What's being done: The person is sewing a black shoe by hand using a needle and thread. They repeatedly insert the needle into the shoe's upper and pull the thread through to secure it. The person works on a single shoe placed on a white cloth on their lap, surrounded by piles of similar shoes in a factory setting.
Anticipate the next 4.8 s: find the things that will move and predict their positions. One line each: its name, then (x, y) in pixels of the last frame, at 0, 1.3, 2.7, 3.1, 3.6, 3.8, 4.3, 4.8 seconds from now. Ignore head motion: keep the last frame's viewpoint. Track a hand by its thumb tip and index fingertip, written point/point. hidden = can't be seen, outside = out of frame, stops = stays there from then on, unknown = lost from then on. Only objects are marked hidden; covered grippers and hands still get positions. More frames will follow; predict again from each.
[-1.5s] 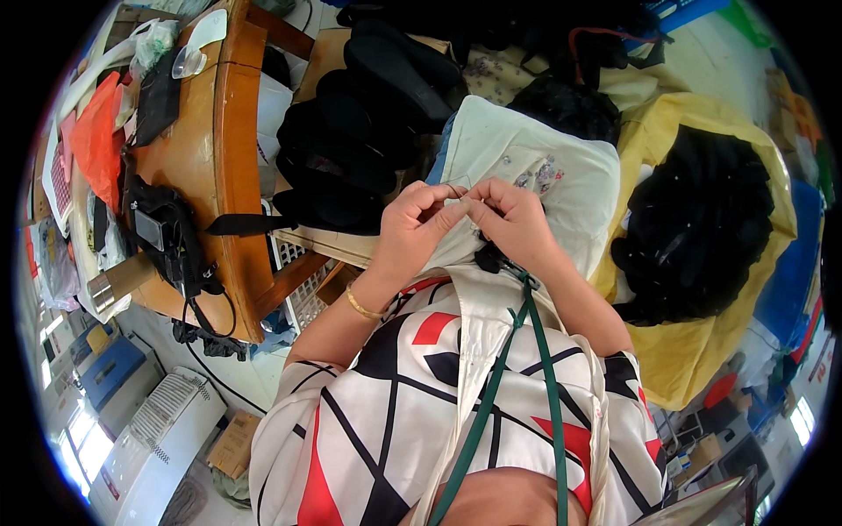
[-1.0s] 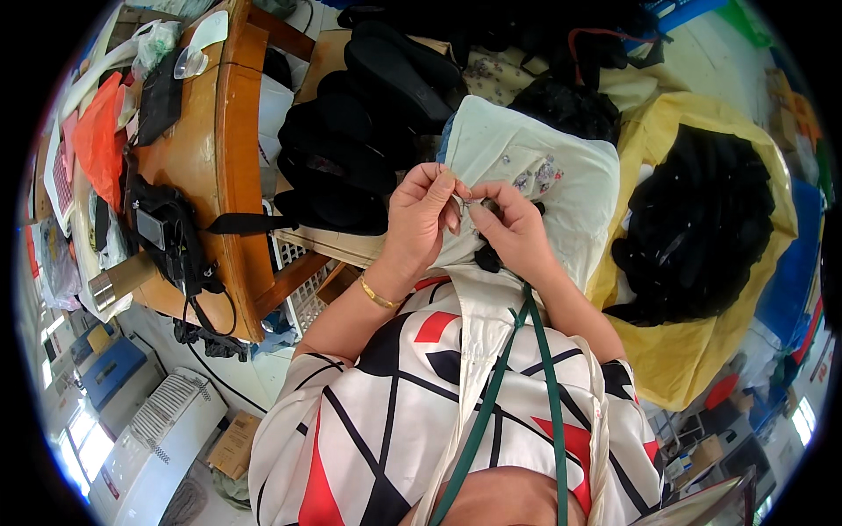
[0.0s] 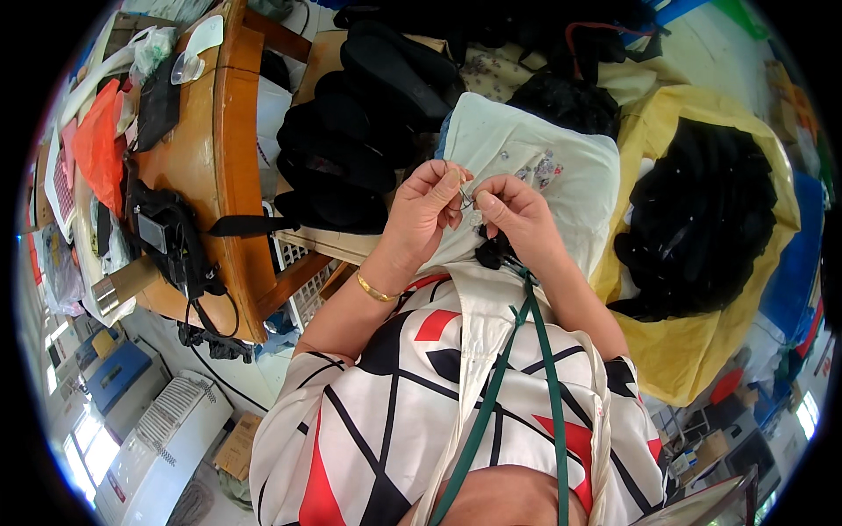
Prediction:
black sewing thread: (467, 200) (461, 190) (454, 184) (451, 202) (414, 191) (402, 157) (372, 181) (387, 186)
left hand: (453, 168)/(462, 176) (450, 191)/(448, 191) (416, 178)/(411, 177) (432, 177)/(427, 183) (346, 171)/(352, 177) (308, 189)/(314, 195) (301, 210)/(311, 214) (309, 230)/(309, 231)
right hand: (482, 196)/(479, 198) (467, 190)/(477, 189) (469, 180)/(468, 186) (457, 209)/(465, 211) (464, 213)/(472, 207) (476, 139)/(484, 137) (450, 152)/(456, 149) (451, 145)/(455, 137)

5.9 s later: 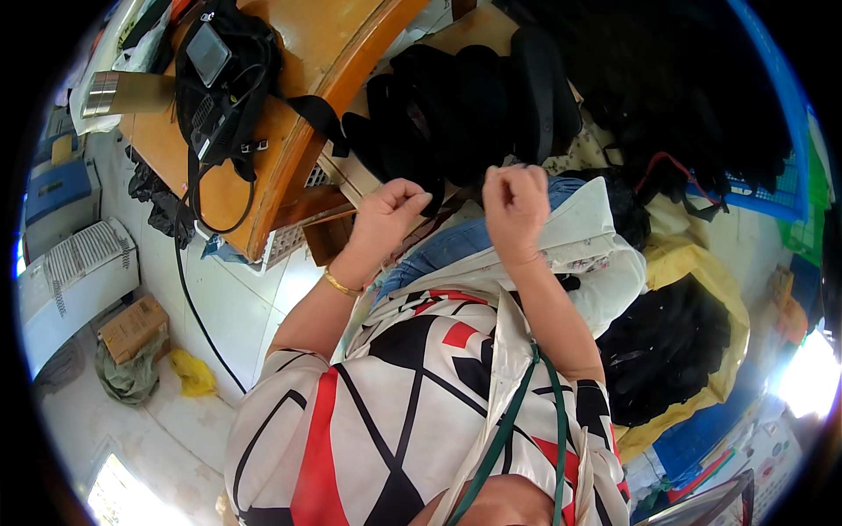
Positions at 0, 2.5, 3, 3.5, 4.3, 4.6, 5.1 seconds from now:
black sewing thread: (460, 191) (629, 302) (631, 318) (613, 327) (629, 268) (633, 270) (625, 263)
left hand: (425, 199)/(424, 200) (557, 257)/(554, 261) (558, 261)/(554, 266) (546, 266)/(542, 269) (528, 227)/(535, 215) (547, 269)/(550, 258) (549, 256)/(546, 251)
right hand: (493, 171)/(500, 180) (751, 428)/(751, 427) unknown

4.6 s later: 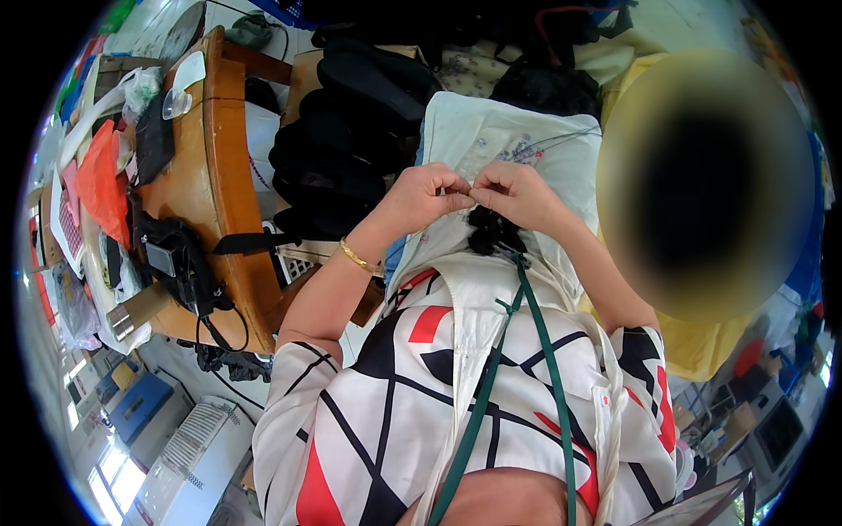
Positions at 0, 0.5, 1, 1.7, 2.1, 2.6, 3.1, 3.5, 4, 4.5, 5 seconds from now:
black sewing thread: (553, 137) (541, 138) (535, 138) (538, 138) (535, 137) (549, 141) (562, 144) (566, 142) (570, 139) (522, 154) (516, 126)
sewing needle: (471, 189) (460, 186) (451, 178) hidden hidden (455, 192) (462, 193) (468, 193) (476, 193) (474, 188) (365, 156)
thread snips on green cord: (512, 252) (512, 252) (512, 252) (469, 209) (468, 235) (482, 238) stops
left hand: (469, 206)/(467, 194) (463, 195)/(461, 193) (451, 185)/(449, 186) (452, 189)/(453, 189) (450, 187)/(450, 188) (448, 186)/(450, 187) (451, 184)/(450, 201) (466, 198)/(467, 208) (476, 206)/(464, 208) (468, 194)/(449, 188) (360, 157)/(347, 159)
right hand: (479, 195)/(482, 192) (479, 190)/(492, 183) (502, 256)/(511, 254) (460, 216)/(470, 227) (464, 241)/(470, 225) (479, 197)/(481, 198) (475, 197)/(475, 192) (485, 187)/(491, 189) (491, 191)/(497, 191) (487, 190)/(492, 191) (601, 137)/(586, 132)

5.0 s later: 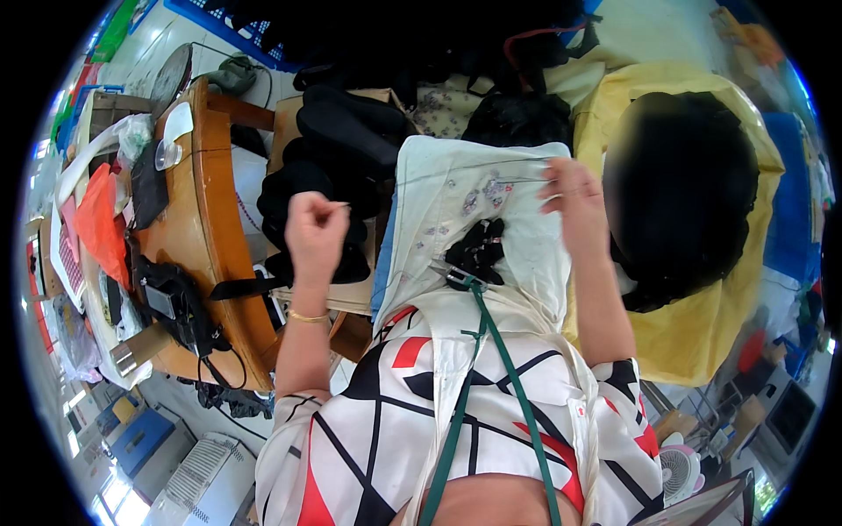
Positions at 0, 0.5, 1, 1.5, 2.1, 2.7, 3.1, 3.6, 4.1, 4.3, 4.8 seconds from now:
black sewing thread: (480, 166) (494, 211) (421, 236) (409, 204) (410, 201) (409, 202) (410, 205) (412, 196) (423, 176) (426, 175) (436, 183)
sewing needle: (343, 205) hidden hidden hidden (372, 207) (362, 211) (362, 215) hidden hidden hidden hidden
left hand: (339, 206)/(327, 209) (294, 251)/(288, 248) (296, 252)/(296, 244) (395, 189)/(418, 197) (375, 218)/(383, 228) (366, 223)/(373, 231) (365, 227)/(373, 235) (384, 207)/(392, 216) (453, 198)/(460, 205) (467, 197)/(474, 206) (501, 219)/(500, 235)
right hand: (563, 167)/(549, 163) (708, 187)/(703, 177) (654, 167)/(648, 156) (400, 164)/(396, 165) (177, 141)/(183, 134) (163, 148)/(173, 127) (179, 12)/(191, 16) (642, 97)/(643, 97) (548, 237)/(581, 217) (569, 205)/(592, 196) (524, 195)/(514, 204)

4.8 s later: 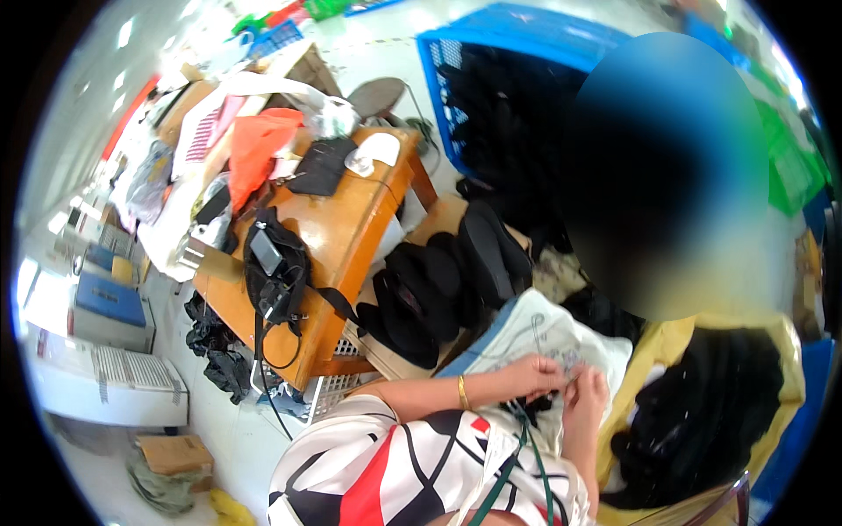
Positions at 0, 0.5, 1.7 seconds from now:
black sewing thread: (537, 331) (590, 384) (620, 403)
sewing needle: hidden (498, 320) (564, 375)
left hand: (566, 377)/(559, 388) (498, 312)/(494, 318) (560, 376)/(565, 376)
right hand: (588, 368)/(578, 372) (723, 474)/(721, 475) (581, 374)/(578, 373)

